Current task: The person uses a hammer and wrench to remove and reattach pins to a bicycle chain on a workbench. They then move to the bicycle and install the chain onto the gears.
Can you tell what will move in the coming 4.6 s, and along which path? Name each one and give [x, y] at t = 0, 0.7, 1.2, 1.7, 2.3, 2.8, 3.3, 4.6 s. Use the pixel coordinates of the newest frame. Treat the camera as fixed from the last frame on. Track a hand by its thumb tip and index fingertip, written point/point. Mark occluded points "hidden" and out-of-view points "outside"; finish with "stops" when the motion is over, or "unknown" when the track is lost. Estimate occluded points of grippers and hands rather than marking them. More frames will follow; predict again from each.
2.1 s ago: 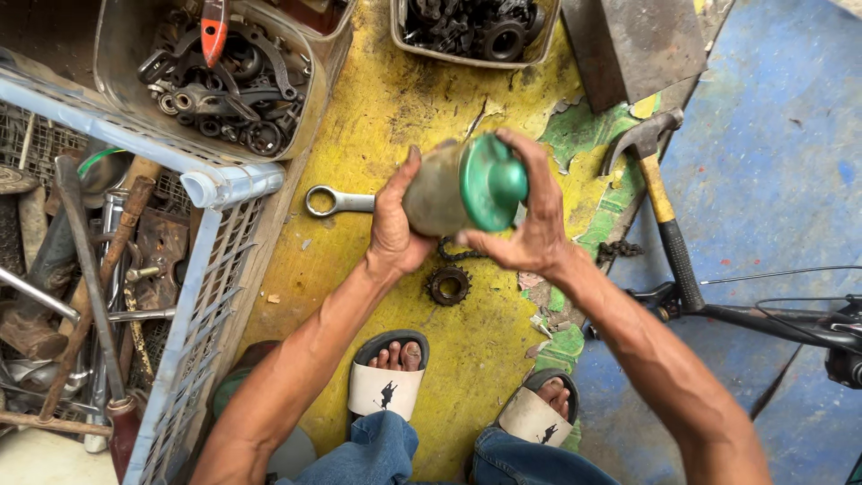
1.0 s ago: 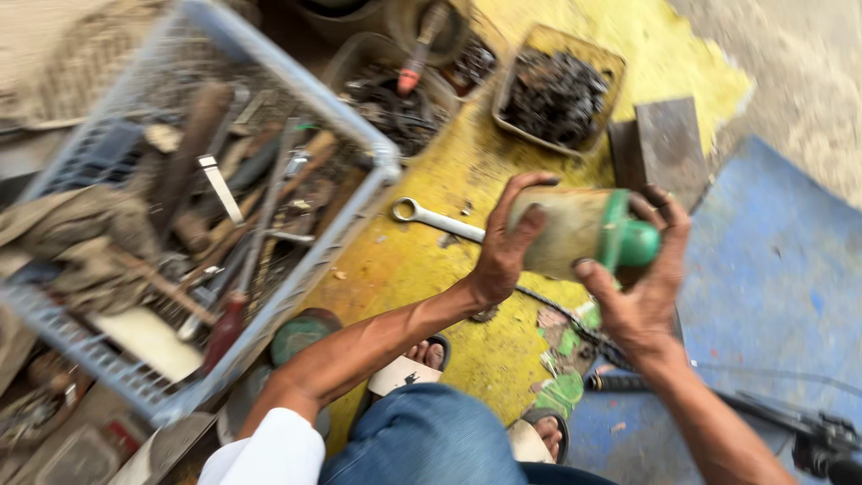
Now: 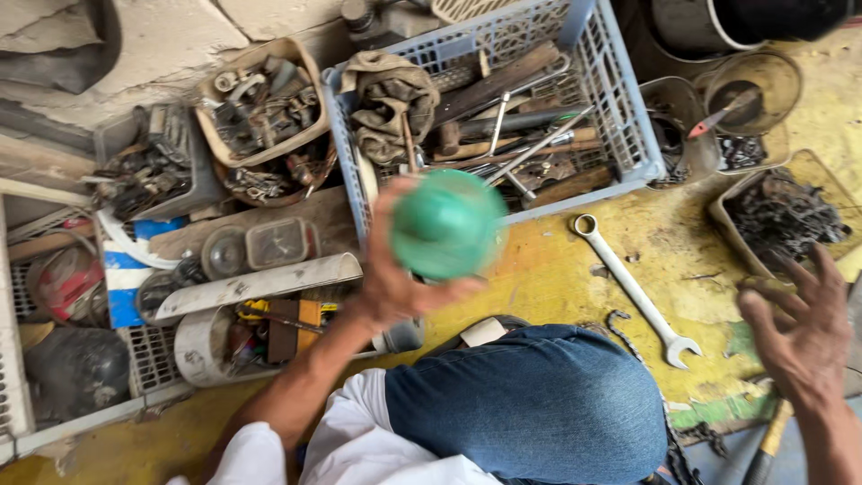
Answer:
translucent plastic jar: [465, 252] [333, 217] [339, 225] [317, 223] [355, 226] stops
green jar lid with knob: [444, 225] [301, 208] [328, 218] [309, 222] [339, 218] stops
large silver combination wrench: [633, 288] [633, 288] [633, 288] [634, 290] [633, 295] [657, 331] [636, 254] [490, 145]
square plastic tub of dark chain parts: [787, 218] [787, 218] [787, 218] [787, 218] [787, 218] [787, 218] [787, 218] [804, 215]
left hand: [471, 285]/[418, 188] [339, 235]/[279, 187] [354, 255]/[306, 198] [322, 252]/[296, 204] [467, 247]/[459, 215] [614, 330]/[638, 295] [600, 259]/[590, 243] [670, 202]/[687, 176]
right hand: [738, 299]/[819, 248] [757, 323]/[825, 295] [726, 333]/[771, 305] [665, 357]/[686, 336] [655, 363]/[671, 343] [704, 376]/[715, 383] [826, 370]/outside [801, 261]/[798, 262]

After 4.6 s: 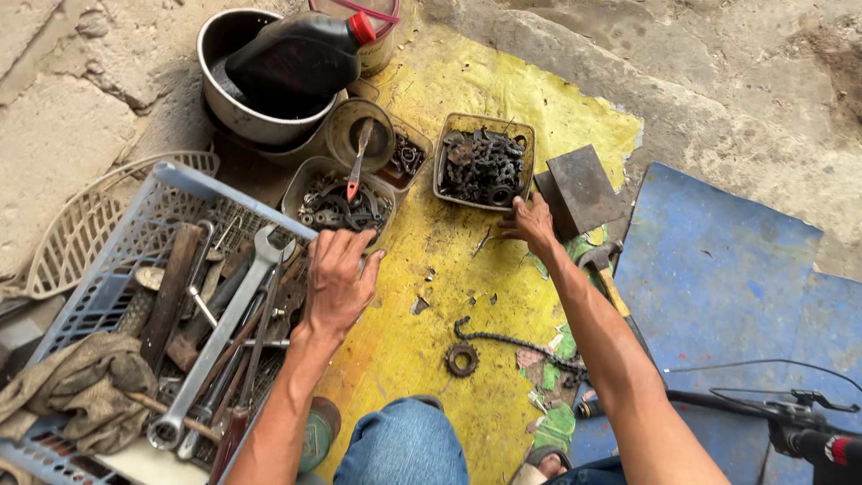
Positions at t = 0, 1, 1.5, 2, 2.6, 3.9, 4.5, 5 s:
claw hammer with yellow and black handle: [620, 304] [624, 306] [626, 307] [613, 263] [390, 259] [230, 319] [222, 341] [225, 337]
square plastic tub of dark chain parts: [483, 164] [442, 154] stops
small metal sprocket: [461, 360] [461, 360] [461, 360] [461, 360] [461, 360] [463, 359] [429, 330] [447, 314]
left hand: [382, 255]/[372, 231] [387, 257]/[370, 234] [394, 255]/[372, 231] [400, 259]/[377, 230] [358, 268]/[356, 257] [245, 327]/[224, 317] [223, 360]/[206, 337] outside
right hand: [513, 191]/[515, 189] [541, 226]/[566, 244] [604, 306]/[618, 303] [603, 268]/[612, 274] [389, 283]/[378, 257] [479, 374]/[461, 343] [433, 354]/[435, 312] [451, 334]/[454, 297]

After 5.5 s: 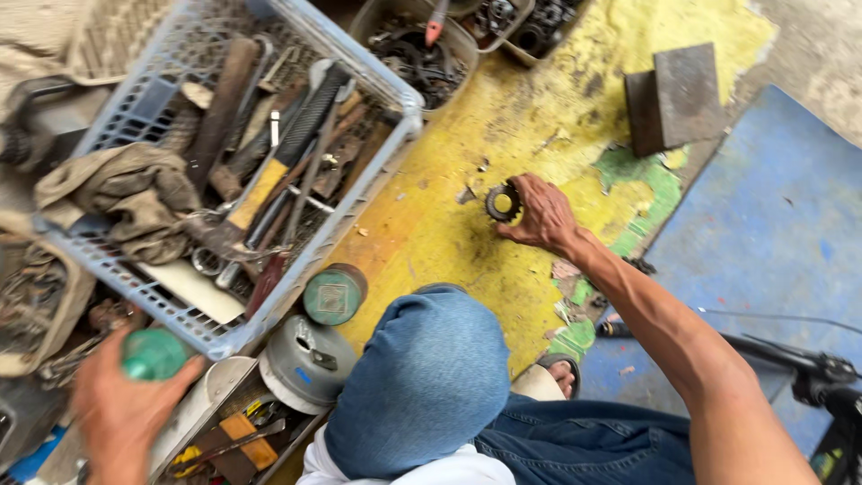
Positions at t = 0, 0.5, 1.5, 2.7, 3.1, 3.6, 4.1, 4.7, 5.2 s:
translucent plastic jar: [164, 350] [327, 261] [543, 159] [492, 192] [492, 192] [492, 192] [497, 196] [494, 197] [482, 193]
green jar lid with knob: [154, 354] [270, 284] [542, 107] [465, 164] [467, 165] [470, 166] [499, 188] [496, 188] [482, 185]
small metal sprocket: [502, 203] [522, 202] [528, 207] [523, 203] [543, 198] [500, 187] hidden hidden hidden
left hand: [198, 365]/[127, 334] [311, 322]/[257, 235] [570, 138]/[540, 81] [488, 166]/[462, 143] [490, 167]/[464, 143] [495, 168]/[469, 144] [512, 220]/[506, 162] [504, 219]/[508, 164] [491, 219]/[492, 157]
right hand: [498, 226]/[512, 185] [516, 223]/[532, 183] [500, 173]/[549, 116] [515, 226]/[520, 177] [535, 218]/[555, 189] [495, 217]/[508, 156] [542, 220]/[563, 173] [536, 228]/[548, 186] [527, 232]/[533, 216]

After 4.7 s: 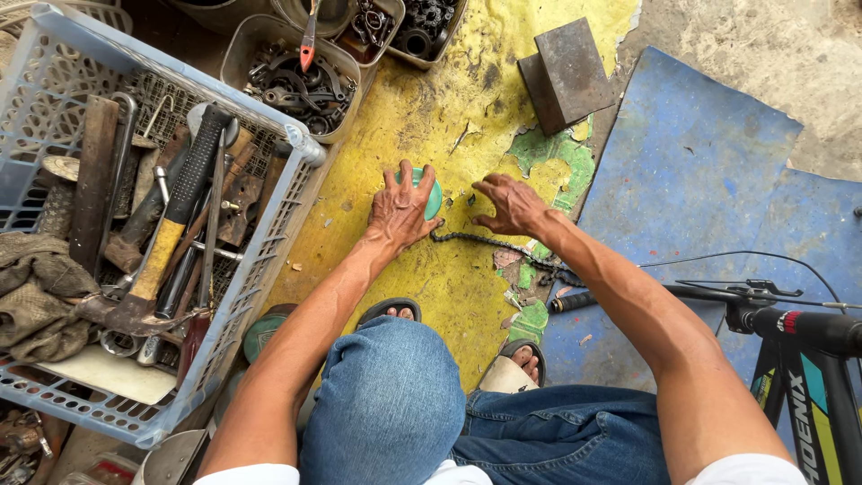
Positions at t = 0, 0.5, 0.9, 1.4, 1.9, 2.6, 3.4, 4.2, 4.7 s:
translucent plastic jar: [420, 202] [402, 203] [430, 189] [428, 199] [438, 191] [340, 220] [87, 451] [121, 428] [112, 431]
green jar lid with knob: [419, 194] [390, 202] [391, 190] [404, 175] [402, 183] [241, 294] outside [109, 431] [104, 435]
left hand: [435, 222]/[426, 168] [418, 226]/[403, 166] [436, 215]/[400, 143] [397, 137]/[396, 132] [356, 134]/[362, 84] [373, 277]/[266, 194] [93, 473]/outside [161, 429]/[75, 415] [142, 442]/[87, 411]
right hand: [467, 223]/[470, 180] [462, 229]/[465, 212] [438, 144]/[389, 163] [447, 145]/[406, 174] [451, 141]/[418, 166] [420, 117]/[356, 147] [487, 126]/[468, 136] [502, 237]/[512, 216] [512, 249]/[519, 242]

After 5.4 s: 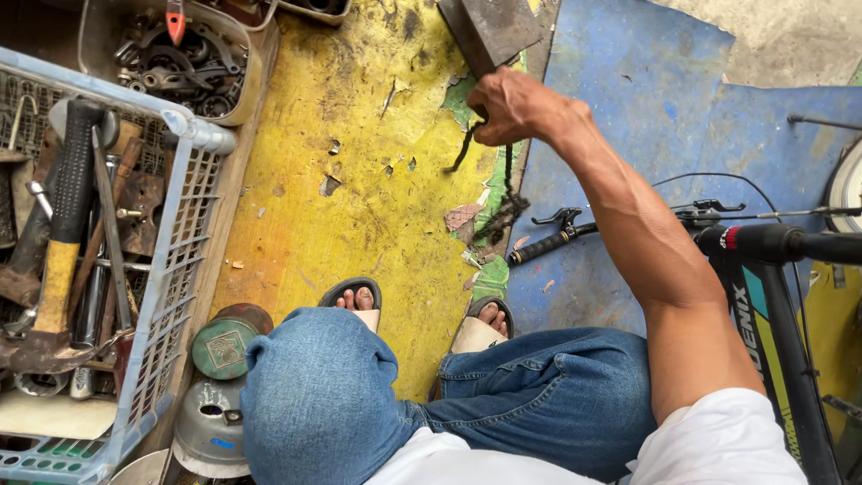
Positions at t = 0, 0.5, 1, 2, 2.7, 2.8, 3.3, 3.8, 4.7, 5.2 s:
bicycle chain: [501, 155] [498, 121] [515, 38] [449, 73] [544, 128] [569, 141] outside [514, 276] outside outside
right hand: [477, 136]/[467, 115] [521, 114]/[546, 93] outside outside outside outside outside outside unknown

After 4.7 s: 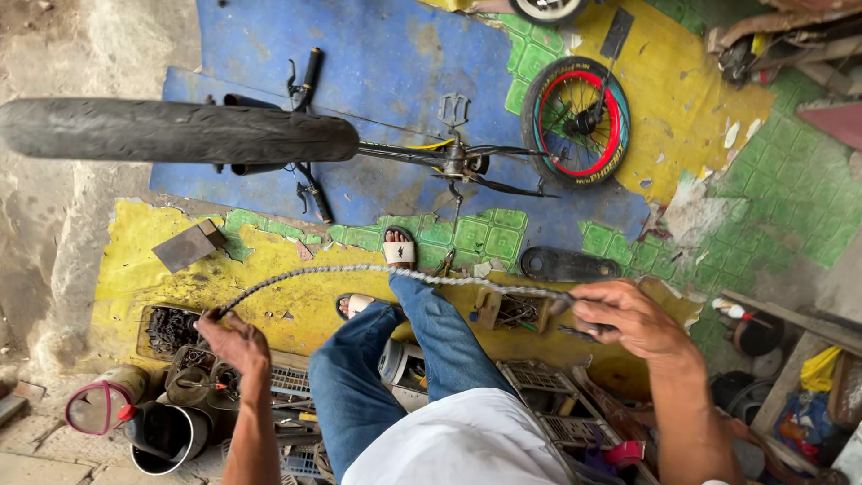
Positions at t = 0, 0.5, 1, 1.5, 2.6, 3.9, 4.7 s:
bicycle chain: [397, 271] [450, 297] [469, 335] [591, 335] [583, 285] [523, 223] [513, 205]
left hand: [220, 312]/[217, 304] [298, 260]/[284, 254] [352, 219]/[342, 202] [436, 235]/[426, 204] [520, 288]/[516, 277] [508, 227]/[510, 221] [504, 213]/[503, 205]
right hand: [581, 308]/[567, 315] [642, 387]/[624, 373] outside/[602, 472] outside [615, 353]/[611, 348] [539, 229]/[540, 218] [520, 207]/[522, 198]

